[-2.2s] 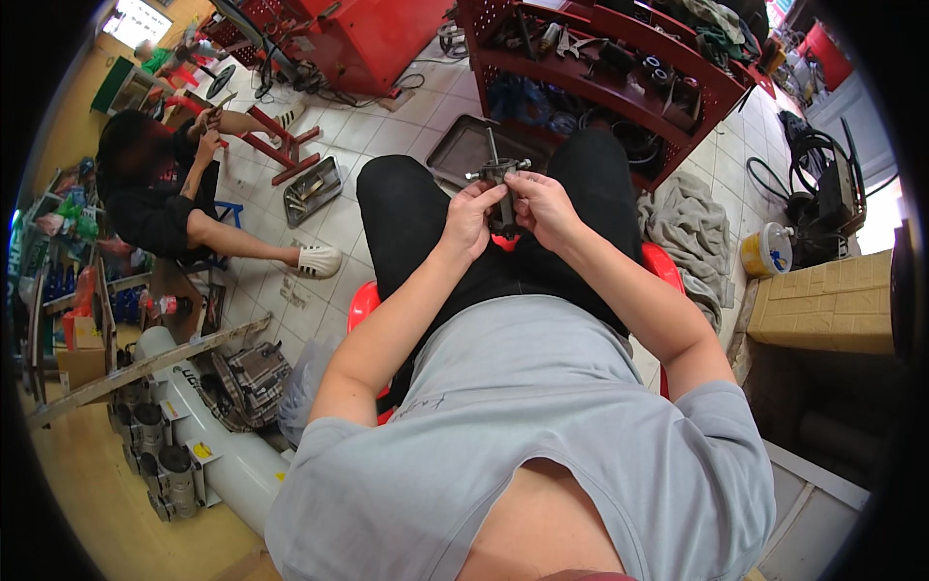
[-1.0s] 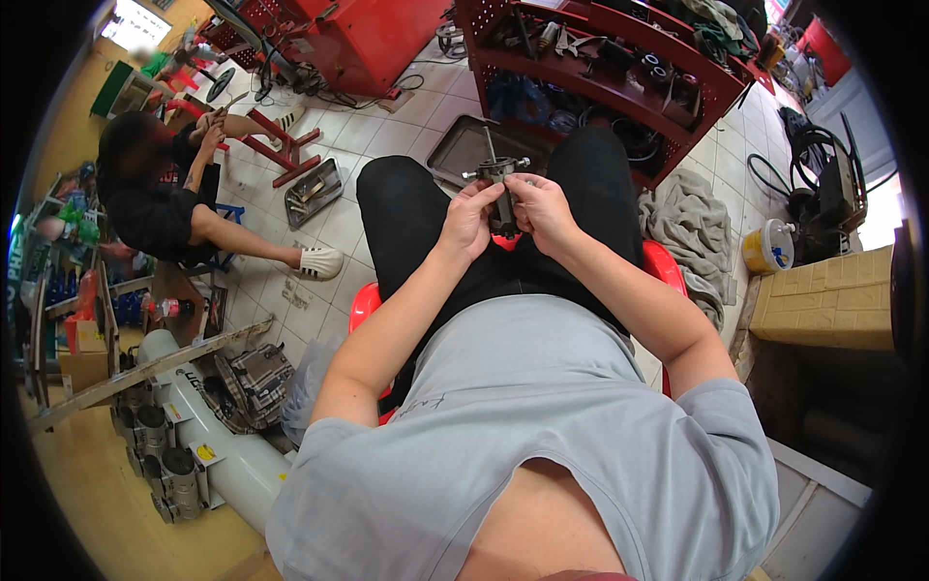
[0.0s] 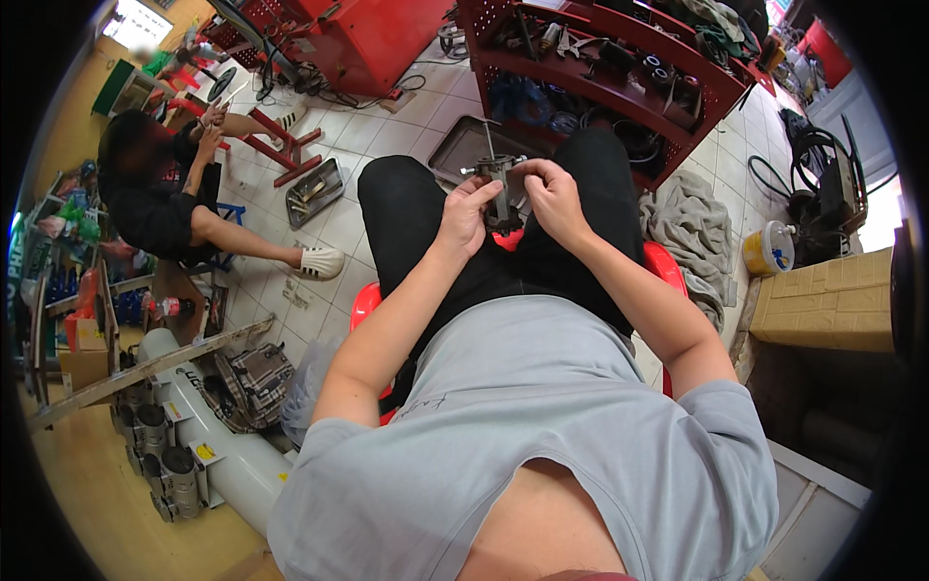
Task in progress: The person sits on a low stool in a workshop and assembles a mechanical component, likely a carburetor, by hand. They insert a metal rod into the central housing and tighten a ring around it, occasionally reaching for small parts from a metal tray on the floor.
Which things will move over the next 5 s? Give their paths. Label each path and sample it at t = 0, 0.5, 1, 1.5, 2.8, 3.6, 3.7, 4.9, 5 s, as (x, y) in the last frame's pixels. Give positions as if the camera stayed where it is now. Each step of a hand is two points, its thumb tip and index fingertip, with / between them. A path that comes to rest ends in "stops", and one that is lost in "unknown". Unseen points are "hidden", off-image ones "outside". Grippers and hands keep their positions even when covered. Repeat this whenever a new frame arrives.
right hand: (525, 173)/(520, 167) (517, 179)/(518, 163) (527, 171)/(525, 159) (520, 180)/(523, 160) (515, 185)/(512, 172) (515, 169)/(533, 196) (516, 168)/(532, 197) (511, 186)/(530, 184) (515, 186)/(528, 178)

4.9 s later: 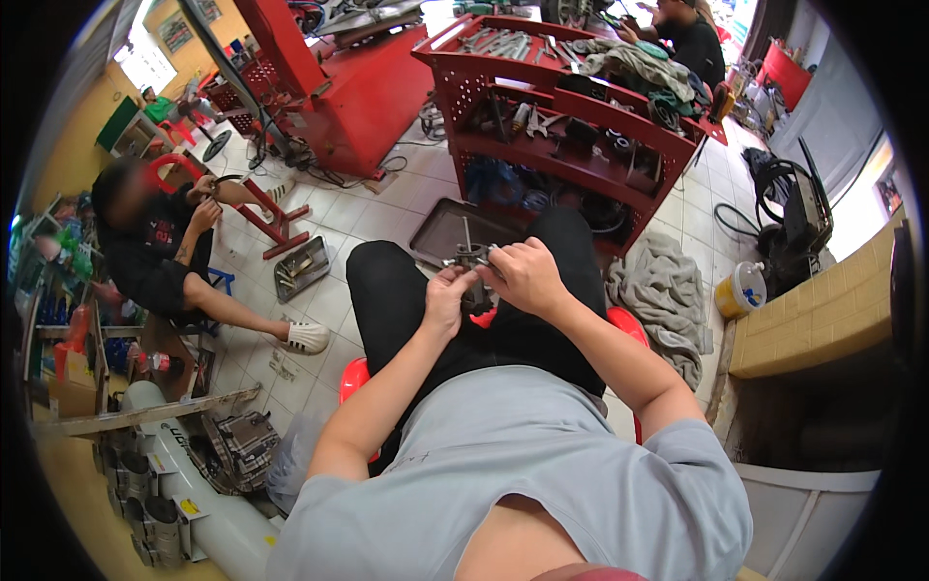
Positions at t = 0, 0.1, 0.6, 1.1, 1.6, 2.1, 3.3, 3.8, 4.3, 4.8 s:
metal ring puller assembly with central rod: (472, 267) (476, 273) (476, 270) (473, 254) (475, 181) (468, 211) (458, 231) (456, 222) (460, 208) (461, 212)
silver hex bolt: hidden hidden hidden hidden (505, 209) (500, 253) (503, 272) (500, 260) (498, 243) (501, 253)
left hand: (472, 275)/(472, 269) (478, 275)/(480, 269) (479, 274)/(482, 270) (476, 256)/(480, 250) (485, 209)/(487, 195) (485, 255)/(477, 236) (473, 266)/(464, 245) (477, 258)/(458, 241) stops
right hand: (484, 272)/(501, 269) (487, 272)/(499, 265) (490, 272)/(494, 260) (480, 254)/(486, 246) (500, 217)/(518, 206) (504, 269)/(520, 251) (500, 286)/(524, 274) (497, 280)/(518, 262) (495, 262)/(513, 246) (492, 268)/(515, 253)

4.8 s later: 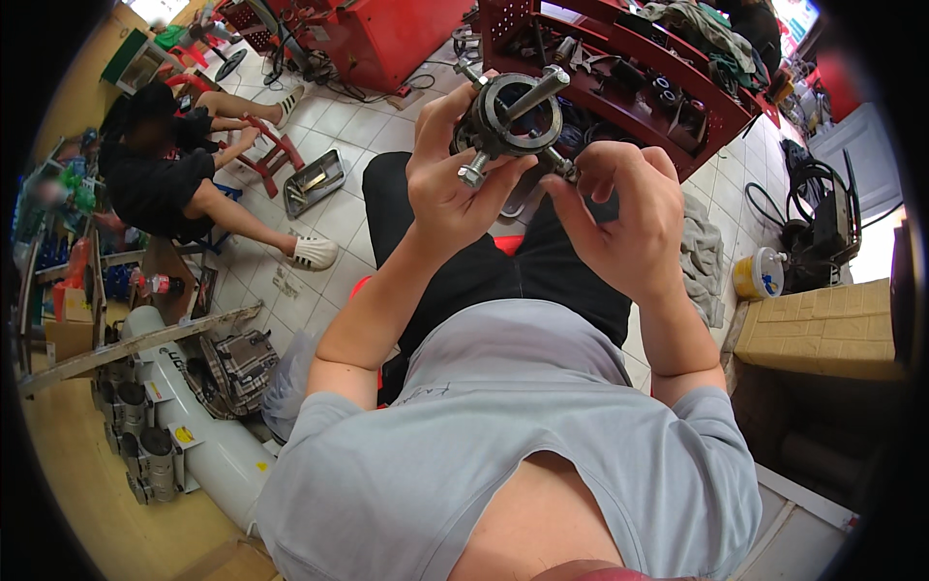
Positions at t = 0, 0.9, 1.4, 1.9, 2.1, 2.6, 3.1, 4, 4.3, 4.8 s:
metal ring puller assembly with central rod: (514, 116) (511, 122) (516, 135) stops
silver hex bolt: (562, 166) (556, 167) (555, 178) stops
left hand: (532, 165)/(513, 147) (530, 168)/(513, 144) (529, 172)/(520, 143) (526, 172)/(527, 149) (530, 175)/(528, 151) (529, 176)/(527, 151) (530, 177)/(532, 153) (528, 175)/(529, 155) stops
right hand: (549, 181)/(579, 169) (552, 188)/(575, 167) (548, 192)/(568, 189) (543, 199)/(574, 178) (545, 200)/(574, 178) (551, 196)/(576, 176) (546, 199)/(577, 180) (547, 199)/(574, 180) (551, 193)/(577, 181) (555, 196)/(578, 180)

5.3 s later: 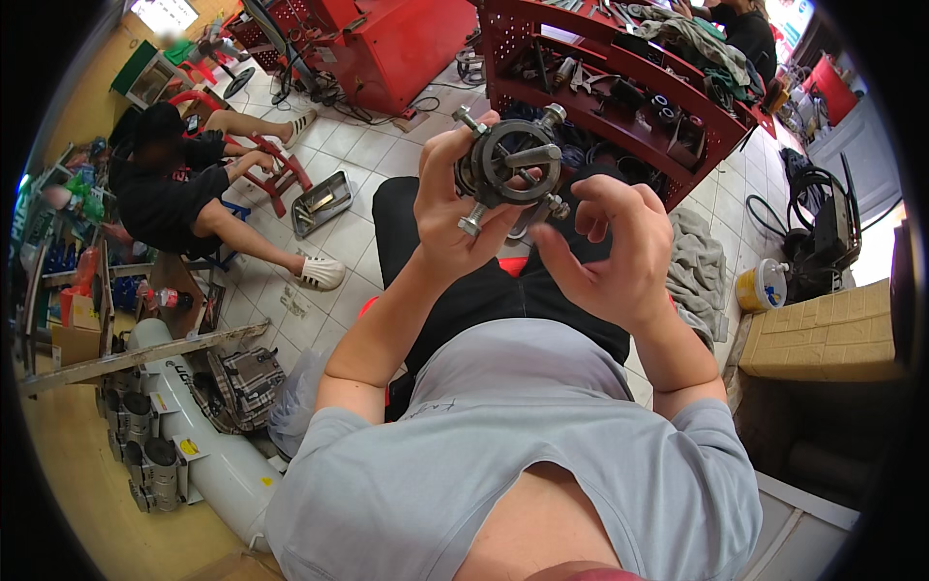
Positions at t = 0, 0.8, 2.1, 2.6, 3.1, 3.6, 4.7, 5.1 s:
right hand: (544, 219)/(570, 199) (547, 219)/(570, 203) (548, 213)/(567, 195) (545, 220)/(568, 199) (546, 219)/(567, 197) (547, 219)/(569, 198) (543, 214)/(562, 205) (580, 202)/(606, 141)

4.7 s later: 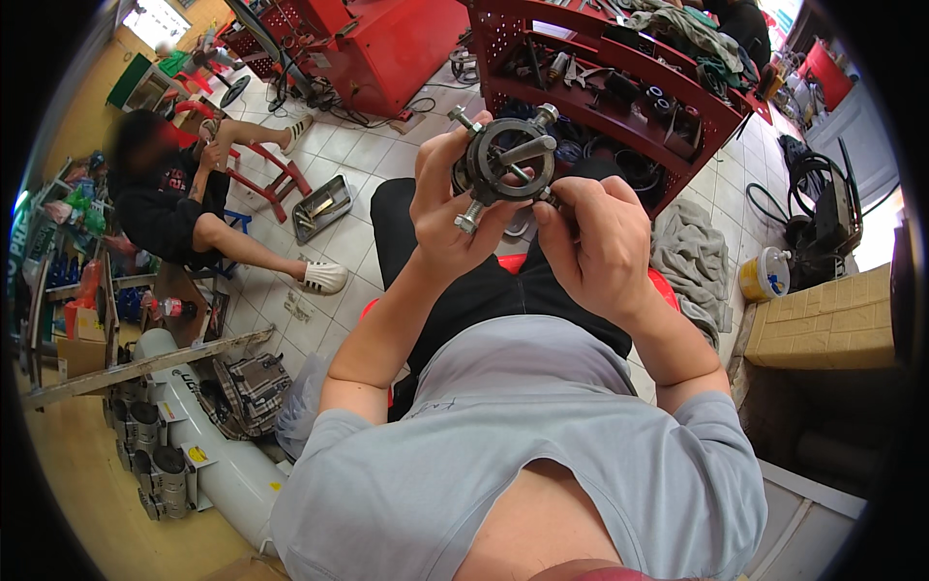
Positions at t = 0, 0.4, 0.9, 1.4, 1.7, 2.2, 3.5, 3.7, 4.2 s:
metal ring puller assembly with central rod: (509, 160) (503, 159) (527, 173) (530, 171) (513, 153) (505, 147) (521, 143) stops
silver hex bolt: (550, 198) (538, 205) (538, 233) (554, 227) (542, 203) (534, 195) (557, 168) stops
left hand: (528, 197)/(519, 174) (525, 201)/(513, 174) (527, 234)/(529, 207) (534, 221)/(529, 198) (528, 210)/(520, 184) (519, 202)/(512, 180) (533, 185)/(516, 159) stops
right hand: (535, 208)/(554, 199) (571, 195)/(595, 133) (581, 181)/(584, 147) (589, 180)/(602, 138) (570, 229)/(556, 190) (556, 224)/(543, 182) (552, 178)/(564, 154) stops

